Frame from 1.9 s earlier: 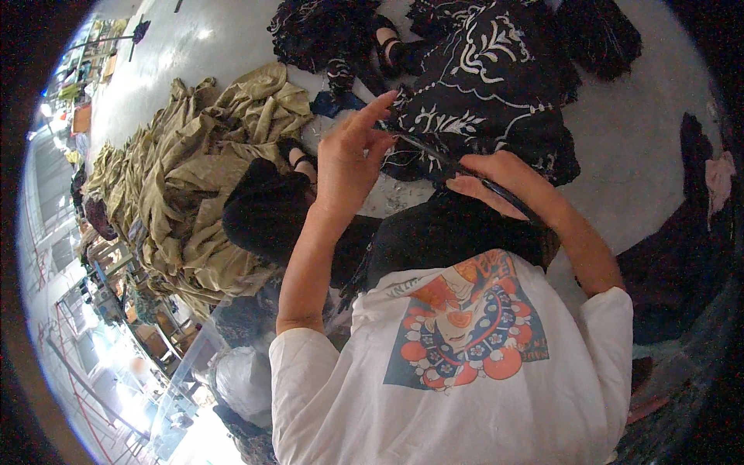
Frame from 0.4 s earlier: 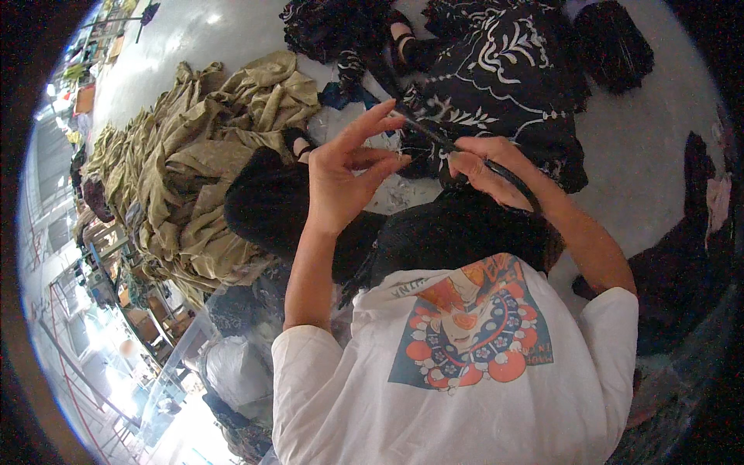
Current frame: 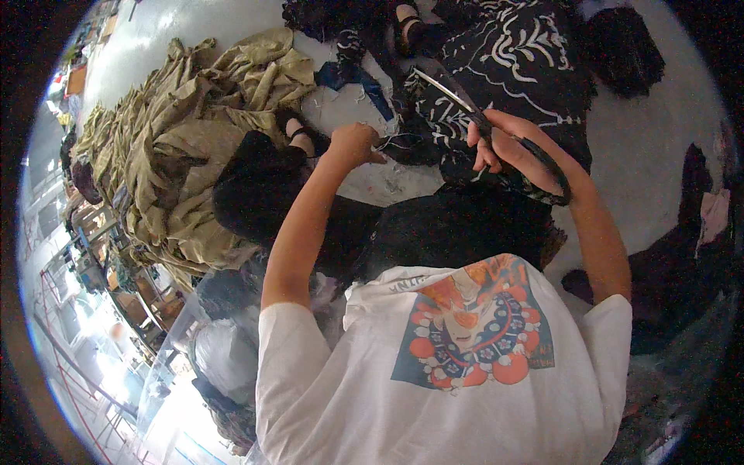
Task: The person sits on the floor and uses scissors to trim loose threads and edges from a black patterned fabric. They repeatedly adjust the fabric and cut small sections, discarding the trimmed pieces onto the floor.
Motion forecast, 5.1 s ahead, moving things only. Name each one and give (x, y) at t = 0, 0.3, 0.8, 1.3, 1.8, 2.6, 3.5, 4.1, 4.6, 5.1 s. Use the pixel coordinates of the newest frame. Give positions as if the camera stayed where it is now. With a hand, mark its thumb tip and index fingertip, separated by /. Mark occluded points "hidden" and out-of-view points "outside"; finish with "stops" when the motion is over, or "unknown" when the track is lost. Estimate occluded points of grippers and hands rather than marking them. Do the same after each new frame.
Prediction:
large black-handled scissors: (488, 128) (508, 124) (498, 135) (498, 151) (398, 58) (699, 128) (662, 61) (528, 27) (458, 128) (463, 165)
black fabric with white embroidery: (407, 128) (407, 128) (419, 127) (305, 93) (342, 188) (384, 216) (395, 227) (341, 208) (356, 254) (370, 271)
left hand: (380, 157)/(376, 139) (388, 150)/(388, 143) (397, 157)/(395, 156) (285, 86)/(285, 84) (323, 119)/(312, 121) (392, 188)/(395, 179) (389, 213)/(395, 197) (331, 204)/(341, 182) (348, 216)/(358, 196) (385, 221)/(376, 191)
right hand: (486, 128)/(477, 143) (503, 127)/(498, 141) (500, 132)/(489, 157) (467, 178)/(476, 152) (354, 94)/(364, 70) (667, 81)/(674, 67) (626, 30)/(625, 27) (503, 18)/(501, 11) (401, 162)/(412, 147) (409, 183)/(423, 175)

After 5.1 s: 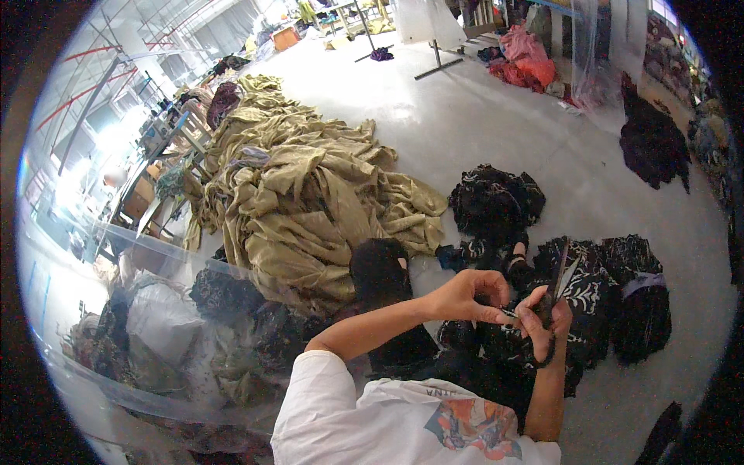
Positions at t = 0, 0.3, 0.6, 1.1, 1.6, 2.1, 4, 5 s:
large black-handled scissors: (548, 305) (553, 295) (548, 300) (525, 305) (497, 341) (495, 325) (589, 426) (667, 297)
black fabric with white embroidery: (482, 335) (497, 325) (495, 325) (483, 317) (480, 296) (482, 310) (523, 380) (547, 278)
left hand: (499, 319)/(500, 307) (495, 314)/(498, 313) (490, 316)/(492, 321) (476, 304)/(482, 302) (480, 273)/(484, 273) (486, 295)/(484, 297) (464, 313)/(473, 316) (423, 177)/(430, 172)
right hand: (526, 303)/(529, 305) (527, 299)/(531, 300) (525, 303)/(531, 299) (512, 307)/(519, 297) (486, 341)/(486, 340) (479, 330)/(497, 322) (578, 440)/(580, 424) (657, 287)/(667, 281)

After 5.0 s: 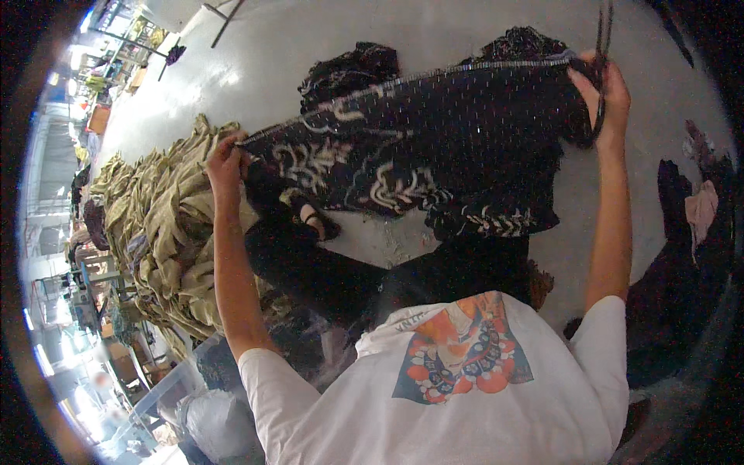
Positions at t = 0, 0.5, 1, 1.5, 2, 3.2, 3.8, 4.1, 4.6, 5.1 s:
large black-handled scissors: (598, 76) (673, 188) (571, 211) (497, 220) (483, 216) (454, 260) (443, 186) (456, 180) (464, 181) (489, 243)
black fabric with white embroidery: (424, 139) (493, 126) (479, 167) (462, 172) (462, 166) (454, 176) (466, 155) (467, 150) (472, 149) (472, 164)
left hand: (235, 146)/(239, 135) (311, 179)/(317, 160) (375, 215)/(377, 205) (377, 209)/(377, 201) (381, 206)/(383, 198) (382, 220)/(385, 212) (411, 220)/(416, 218) (410, 223)/(416, 214) (426, 226)/(425, 219) (423, 215)/(421, 207)
right hand: (576, 70)/(585, 57) (658, 179)/(666, 172) (558, 202)/(566, 185) (516, 217)/(506, 204) (495, 224)/(488, 206) (452, 281)/(457, 252) (427, 212)/(431, 188) (440, 203)/(442, 178) (449, 198)/(448, 176) (485, 266)/(486, 245)

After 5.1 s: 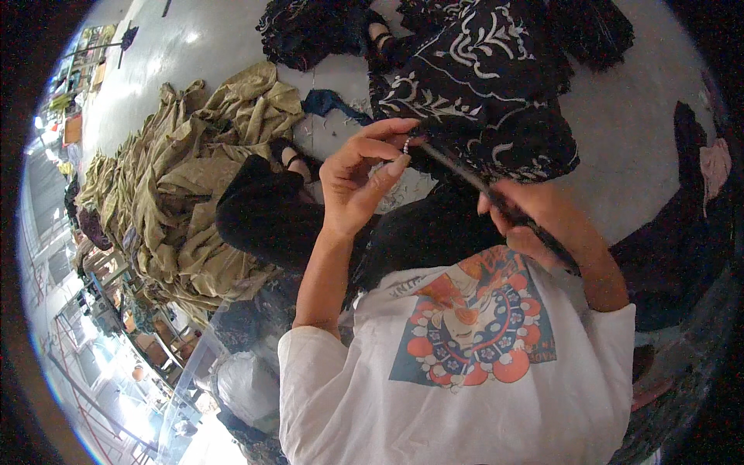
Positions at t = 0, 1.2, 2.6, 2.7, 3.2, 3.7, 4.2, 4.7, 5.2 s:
large black-handled scissors: (498, 200) (482, 172) (490, 127) (487, 123) (449, 139) (439, 199) (427, 185) (427, 190) (419, 180)
black fabric with white embroidery: (471, 93) (482, 91) (478, 95) (478, 95) (414, 127) (374, 133) (371, 142) (383, 139) (385, 145)
left hand: (407, 167)/(402, 157) (413, 171)/(411, 162) (429, 182)/(436, 164) (428, 181)/(433, 164) (369, 161)/(370, 159) (338, 157)/(337, 153) (363, 178)/(358, 168) (356, 177)/(362, 168) (372, 189)/(378, 176)
right hand: (491, 230)/(493, 201) (459, 190)/(460, 168) (481, 154)/(468, 134) (481, 154)/(465, 136) (441, 163)/(432, 143) (438, 220)/(427, 203) (423, 221)/(435, 183) (418, 232)/(421, 178) (422, 228)/(426, 163)

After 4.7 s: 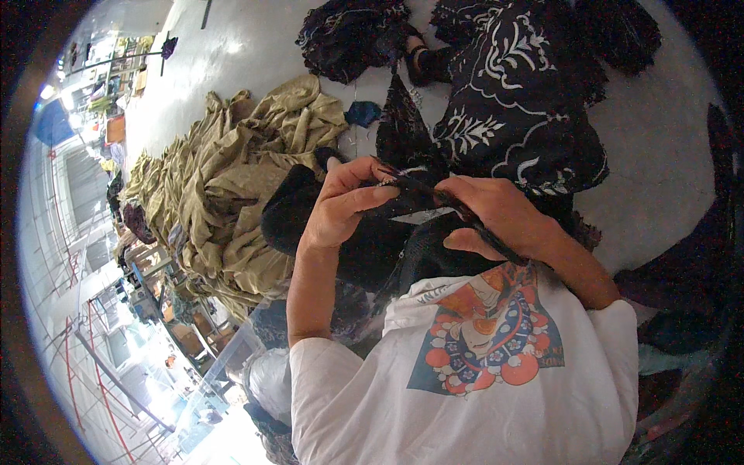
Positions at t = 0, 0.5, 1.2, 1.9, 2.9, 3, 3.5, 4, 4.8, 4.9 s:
large black-handled scissors: (451, 203) (443, 194) (443, 192) (441, 192) (481, 179) (498, 190) (694, 294) hidden (620, 176) (545, 188)
black fabric with white embroidery: (409, 157) (411, 162) (413, 163) (411, 162) (435, 154) (438, 154) (509, 220) outside (481, 125) (467, 122)
left hand: (385, 191)/(391, 183) (399, 202)/(405, 190) (410, 199)/(414, 185) (414, 201)/(417, 186) (458, 196)/(449, 182) (465, 204)/(458, 180) (382, 185)/(383, 180) (179, 148)/(186, 139) (383, 186)/(384, 179) (378, 188)/(382, 183)
right hand: (441, 243)/(446, 193) (446, 239)/(450, 178) (455, 237)/(456, 175) (446, 231)/(451, 179) (464, 197)/(466, 163) (478, 204)/(482, 174) unknown

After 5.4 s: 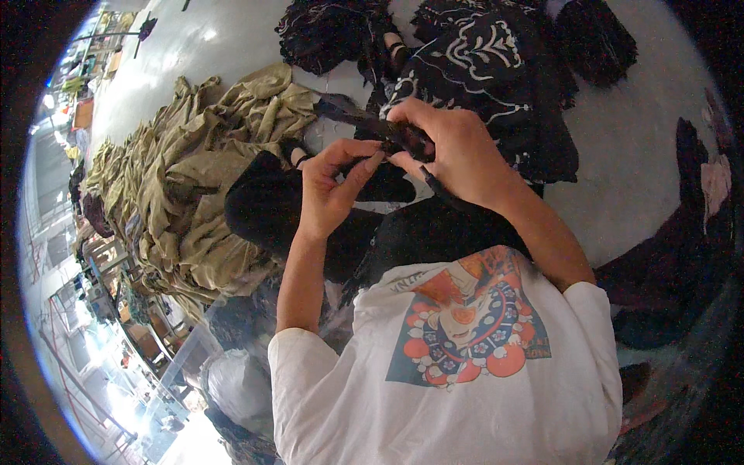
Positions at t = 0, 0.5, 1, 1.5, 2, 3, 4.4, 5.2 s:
large black-handled scissors: (401, 137) (434, 113) (448, 106) (486, 193) (474, 182) (478, 164) (462, 121) (451, 146)
black fabric with white embroidery: (465, 87) (475, 82) (481, 77) (479, 95) (477, 92) (491, 92) (478, 91) (467, 107)
left hand: (374, 162)/(375, 150) (394, 152)/(398, 145) (406, 158)/(404, 153) (379, 143)/(381, 138) (388, 157)/(386, 154) (398, 148)/(402, 146) (409, 167)/(402, 140) (389, 168)/(389, 159)
right hand: (396, 161)/(394, 119) (424, 131)/(423, 99) (429, 132)/(430, 108) (478, 208)/(476, 195) (465, 214)/(479, 195) (467, 179)/(465, 174) (447, 149)/(449, 115) (437, 175)/(438, 139)

